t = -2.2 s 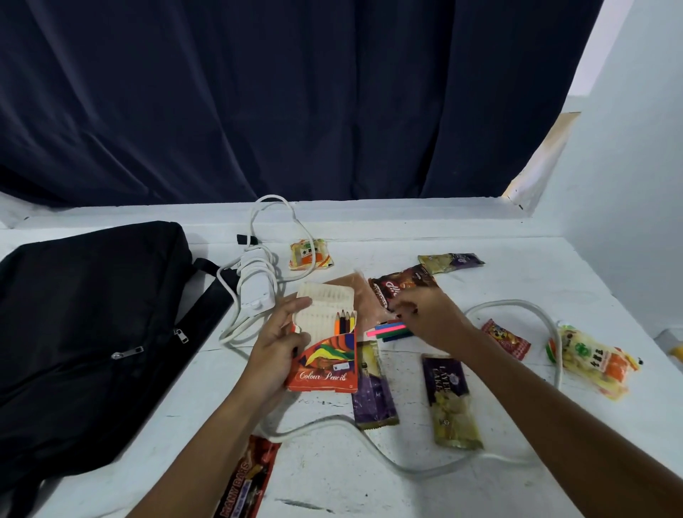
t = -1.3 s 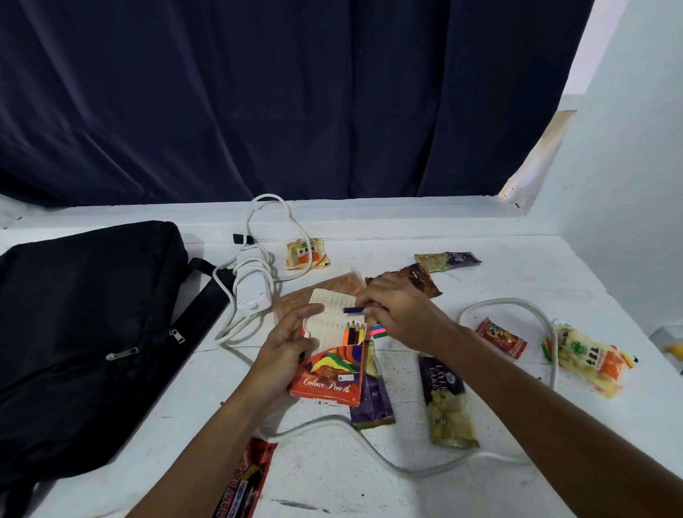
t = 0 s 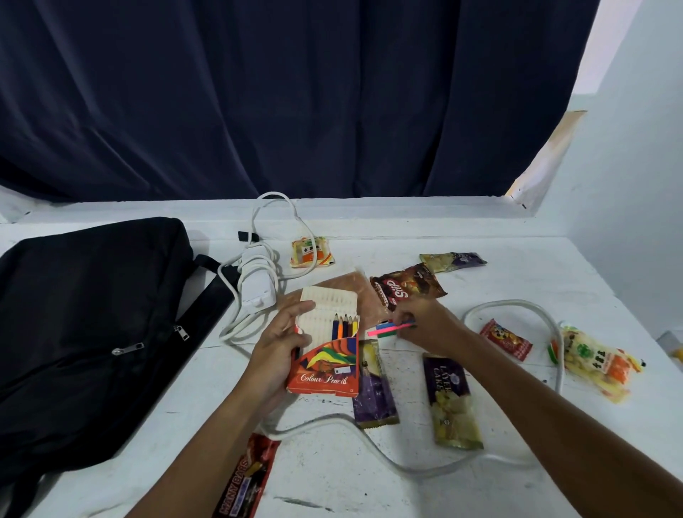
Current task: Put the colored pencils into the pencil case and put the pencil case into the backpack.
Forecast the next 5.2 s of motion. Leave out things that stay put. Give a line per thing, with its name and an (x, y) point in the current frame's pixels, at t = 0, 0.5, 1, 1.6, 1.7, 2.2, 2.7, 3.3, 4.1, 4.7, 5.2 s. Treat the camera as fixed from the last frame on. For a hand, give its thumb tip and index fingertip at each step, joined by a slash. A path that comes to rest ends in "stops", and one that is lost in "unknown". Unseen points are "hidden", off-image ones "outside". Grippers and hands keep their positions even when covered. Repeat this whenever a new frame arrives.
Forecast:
red colour pencil box: (326, 352) (326, 356) (337, 362) (334, 357) (334, 357) (325, 355) (326, 356) (326, 356) (333, 358) (328, 356) (326, 355)
dark blue pencil: (335, 330) (336, 334) (350, 342) (342, 337) (341, 336) (335, 331) stops
green pencil: (388, 334) (390, 340) (346, 333) (344, 330) (342, 336) (329, 331) stops
pink pencil: (386, 330) (386, 330) (386, 330) (386, 330) (386, 330) (386, 330) (381, 336) (391, 301) (336, 329) (326, 332) (325, 331)
left hand: (310, 335)/(317, 308) (312, 338)/(318, 311) (326, 344)/(336, 314) (319, 338)/(331, 307) (320, 337)/(332, 307) (309, 339)/(317, 311) (312, 339)/(318, 313) (313, 340)/(321, 313) (318, 338)/(332, 307) (327, 344)/(319, 311) (322, 337)/(317, 313)
right hand: (401, 332)/(397, 328) (396, 331)/(399, 336) (356, 323)/(350, 325) (362, 334)/(339, 336) (363, 331)/(338, 328) (402, 323)/(388, 307) (397, 342)/(395, 338) (406, 300)/(401, 305) (361, 330)/(334, 328) (403, 316)/(390, 316) (403, 347)/(395, 334)

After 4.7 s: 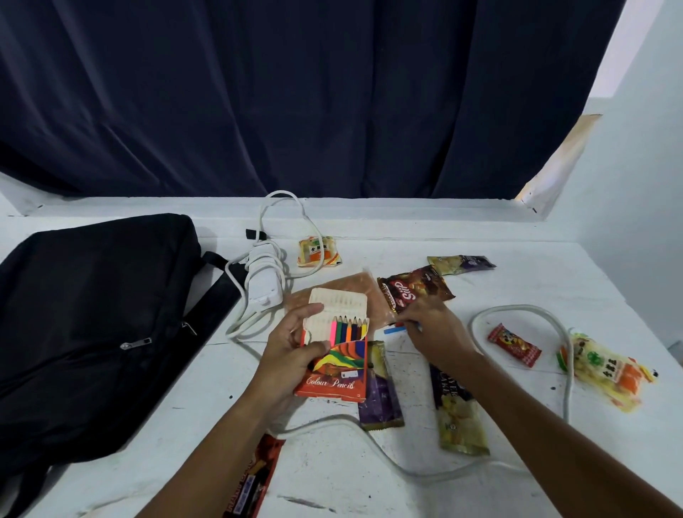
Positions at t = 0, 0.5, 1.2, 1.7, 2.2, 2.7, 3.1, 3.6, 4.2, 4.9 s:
red colour pencil box: (334, 357) (332, 355) (347, 368) (340, 359) (336, 356) (333, 356) (346, 366) stops
dark blue pencil: (344, 332) (342, 332) (362, 344) (354, 338) (347, 333) (344, 333) (361, 343) (358, 342) stops
green pencil: (338, 332) (337, 332) (358, 344) (350, 338) (342, 333) (340, 333) (357, 343) (353, 341) stops
pink pencil: (333, 332) (332, 332) (351, 345) (345, 330) (337, 333) (335, 332) (350, 343) (347, 342) stops
light blue pencil: (395, 330) (400, 339) (352, 330) (339, 334) (332, 333) (329, 334) (345, 345) (341, 343) stops
red pencil: (427, 321) (427, 321) (427, 321) (427, 321) (427, 321) (431, 309) (368, 325) (344, 330) (334, 332) (339, 333)
dark brown pencil: hidden hidden hidden (414, 315) (414, 315) (414, 315) (414, 315) (414, 315) (414, 315) (415, 291)
left hand: (333, 344)/(326, 311) (328, 337)/(324, 313) (322, 312)/(345, 306) (318, 310)/(338, 302) (331, 341)/(330, 309) (323, 326)/(327, 308) (319, 310)/(344, 308) (313, 304)/(340, 304) (335, 348)/(337, 313) (325, 320)/(334, 308)
right hand: (410, 318)/(397, 318) (410, 349)/(401, 336) (360, 327)/(349, 325) (366, 337)/(339, 336) (422, 325)/(408, 311) (432, 309)/(427, 310) (356, 323)/(350, 319) (357, 337)/(331, 329) (421, 322)/(402, 304) (419, 294)/(414, 295)

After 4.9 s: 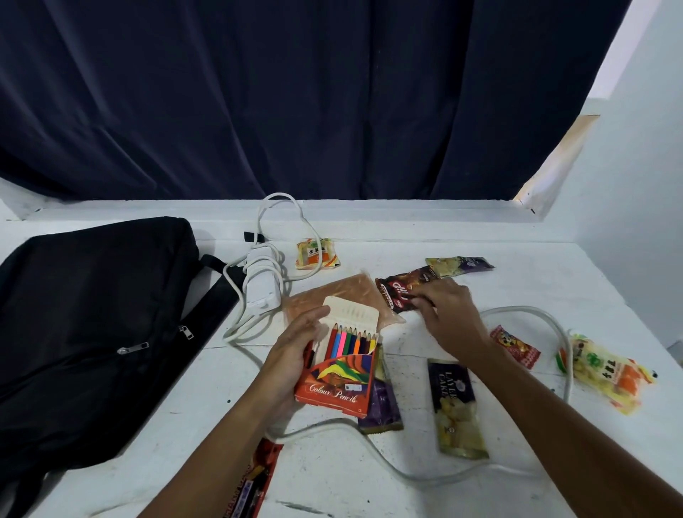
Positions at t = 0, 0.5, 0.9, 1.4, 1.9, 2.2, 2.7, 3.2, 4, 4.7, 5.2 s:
red colour pencil box: (339, 366) (340, 374) (338, 372) (338, 367) (334, 401) (326, 414) (180, 389) (41, 357) (13, 345) (83, 298) hidden
pink pencil: (341, 343) (346, 354) (344, 348) (342, 342) (341, 384) (332, 396) hidden hidden hidden hidden hidden
light blue pencil: (336, 344) (341, 352) (338, 347) (335, 342) (335, 381) (326, 392) hidden hidden hidden hidden hidden
red pencil: (331, 342) (326, 356) (322, 338) (310, 356) hidden hidden hidden hidden hidden hidden hidden
dark brown pencil: (410, 296) (332, 328) (318, 343) (312, 348) hidden hidden hidden hidden hidden hidden hidden
black backpack: (97, 344) (97, 344) (97, 344) (97, 344) (97, 344) (97, 344) (97, 344) (147, 330) (141, 335) (143, 317) (149, 319)
left hand: (323, 323)/(332, 310) (310, 308)/(340, 308) (307, 305)/(336, 304) (331, 356)/(323, 302) (329, 363)/(342, 334) (331, 372)/(333, 355) (133, 322)/(147, 320) outside/(35, 427) outside outside outside
right hand: (417, 296)/(412, 297) (343, 332)/(328, 336) (348, 347)/(321, 341) (390, 285)/(376, 284) (349, 366)/(353, 356) (342, 379)/(334, 362) (203, 372)/(195, 348) (60, 360)/(63, 341) (29, 359)/(28, 346) (78, 302)/(95, 293) (92, 263)/(113, 254)

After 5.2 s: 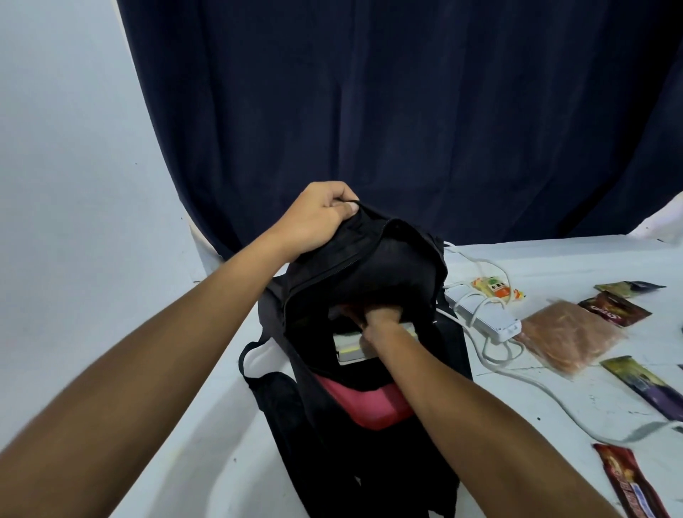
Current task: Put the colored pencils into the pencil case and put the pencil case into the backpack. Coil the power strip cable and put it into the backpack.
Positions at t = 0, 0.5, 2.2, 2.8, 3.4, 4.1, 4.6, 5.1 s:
black backpack: (363, 361) (365, 357) (369, 350) (370, 353) (375, 402) (400, 352) stops
white power strip with cable: (483, 312) (483, 312) (483, 312) (483, 312) (483, 312) (475, 310) (502, 281) (532, 263)
left hand: (352, 205)/(358, 214) (347, 202)/(354, 211) (348, 209)/(352, 217) (346, 212)/(352, 221) (353, 285)/(354, 293) (461, 335)/(459, 333) (498, 258)/(467, 265) (497, 239)/(476, 256)

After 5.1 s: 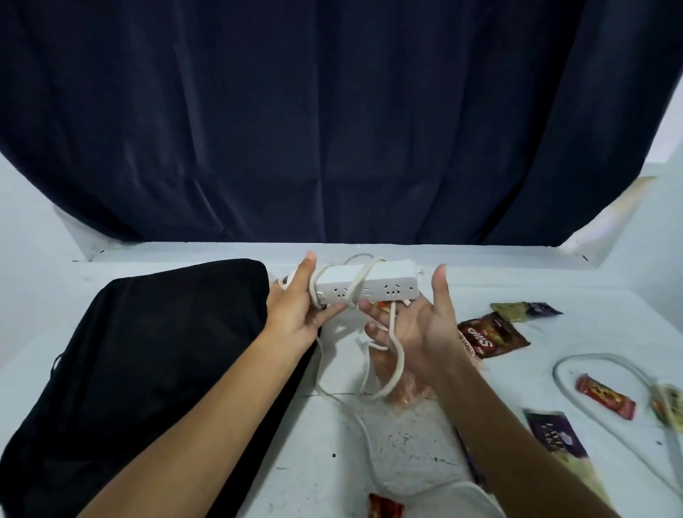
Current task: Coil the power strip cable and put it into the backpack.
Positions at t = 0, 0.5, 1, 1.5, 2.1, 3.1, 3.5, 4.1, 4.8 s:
white power strip with cable: (357, 284) (362, 277) (355, 269) (364, 259) (346, 271) (332, 293) (324, 317) (357, 342) (377, 344)
left hand: (315, 253)/(314, 268) (333, 287)/(318, 256) (336, 301)/(340, 241) (357, 317)/(357, 226) (337, 277)/(329, 236) (311, 277)/(320, 267) (323, 300)/(313, 294) (334, 359)/(336, 315) (345, 358)/(348, 319)
right hand: (428, 266)/(374, 272) (371, 261)/(347, 283) (362, 256)/(344, 299) (353, 255)/(348, 300) (337, 298)/(333, 308) (344, 345)/(330, 355) (324, 339)/(327, 308) (330, 343)/(324, 318) (356, 318)/(381, 344)

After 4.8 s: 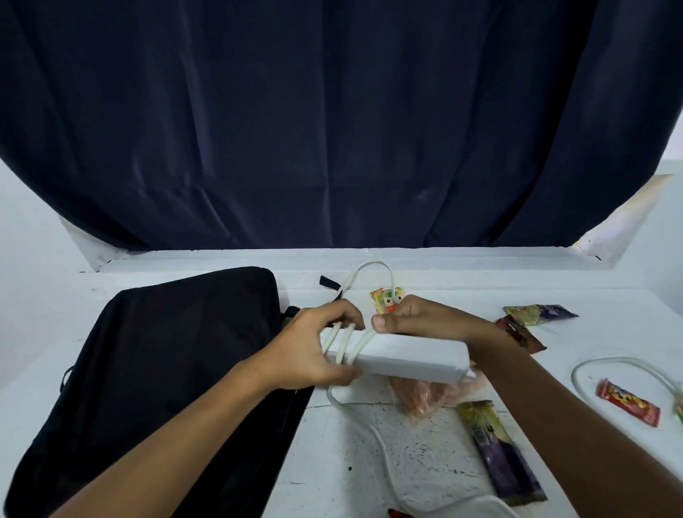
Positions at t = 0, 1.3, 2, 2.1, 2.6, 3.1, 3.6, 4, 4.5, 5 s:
white power strip with cable: (393, 355) (276, 190) (330, 225) (341, 226) (328, 253) (331, 321) (344, 304) (344, 288) (360, 276) (362, 273)
left hand: (361, 371)/(362, 330) (256, 200)/(240, 191) (312, 242)/(299, 219) (323, 242)/(309, 219) (312, 261)/(307, 229) (313, 306)/(323, 289) (305, 288)/(319, 284) (304, 264)/(323, 284) (310, 270)/(320, 261) (329, 270)/(326, 262)
right hand: (371, 328)/(396, 353) (354, 325)/(330, 342) (350, 343)/(348, 297) (331, 317)/(339, 270) (327, 300)/(324, 298) (317, 300)/(318, 290) (342, 273)/(342, 275) (349, 319)/(339, 288) (357, 277)/(356, 265) (339, 275)/(337, 268)

